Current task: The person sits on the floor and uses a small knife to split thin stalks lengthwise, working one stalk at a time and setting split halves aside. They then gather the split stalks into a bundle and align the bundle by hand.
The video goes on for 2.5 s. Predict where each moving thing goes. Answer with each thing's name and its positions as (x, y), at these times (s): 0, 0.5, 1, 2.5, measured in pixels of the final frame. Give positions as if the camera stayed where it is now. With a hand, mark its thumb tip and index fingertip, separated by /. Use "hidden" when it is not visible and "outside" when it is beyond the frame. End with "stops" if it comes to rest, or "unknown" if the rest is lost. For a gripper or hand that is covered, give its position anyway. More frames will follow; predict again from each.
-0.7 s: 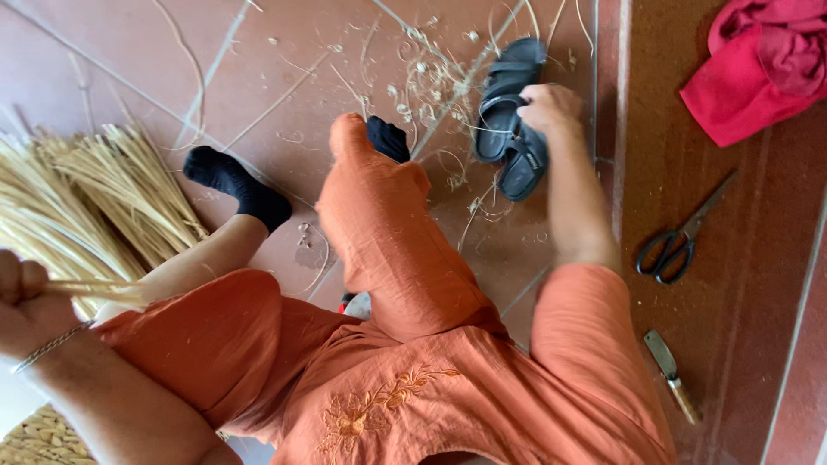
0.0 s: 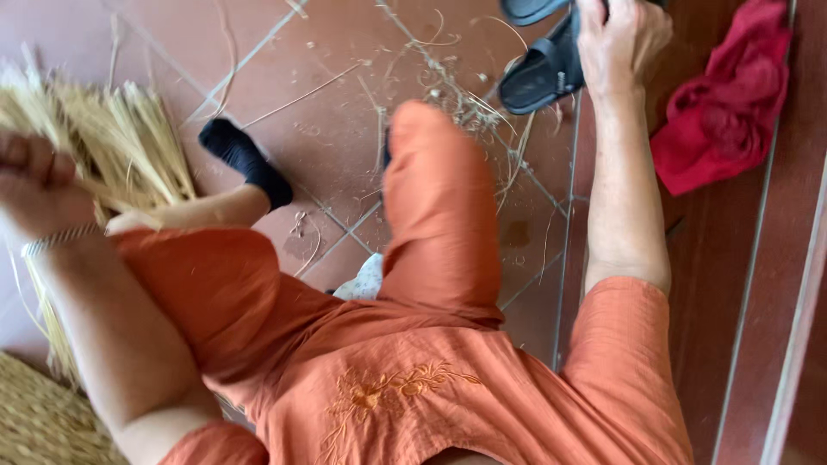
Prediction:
black slide sandal: (535, 8) (341, 96) (302, 147) (302, 147)
black slide sandal: (550, 68) (383, 144) (338, 147) (338, 147)
small bunch of thin dried stalks: (106, 199) (143, 190) (197, 177) outside
right hand: outside/(601, 4) (354, 93)/(347, 75) (244, 65)/(245, 69) outside

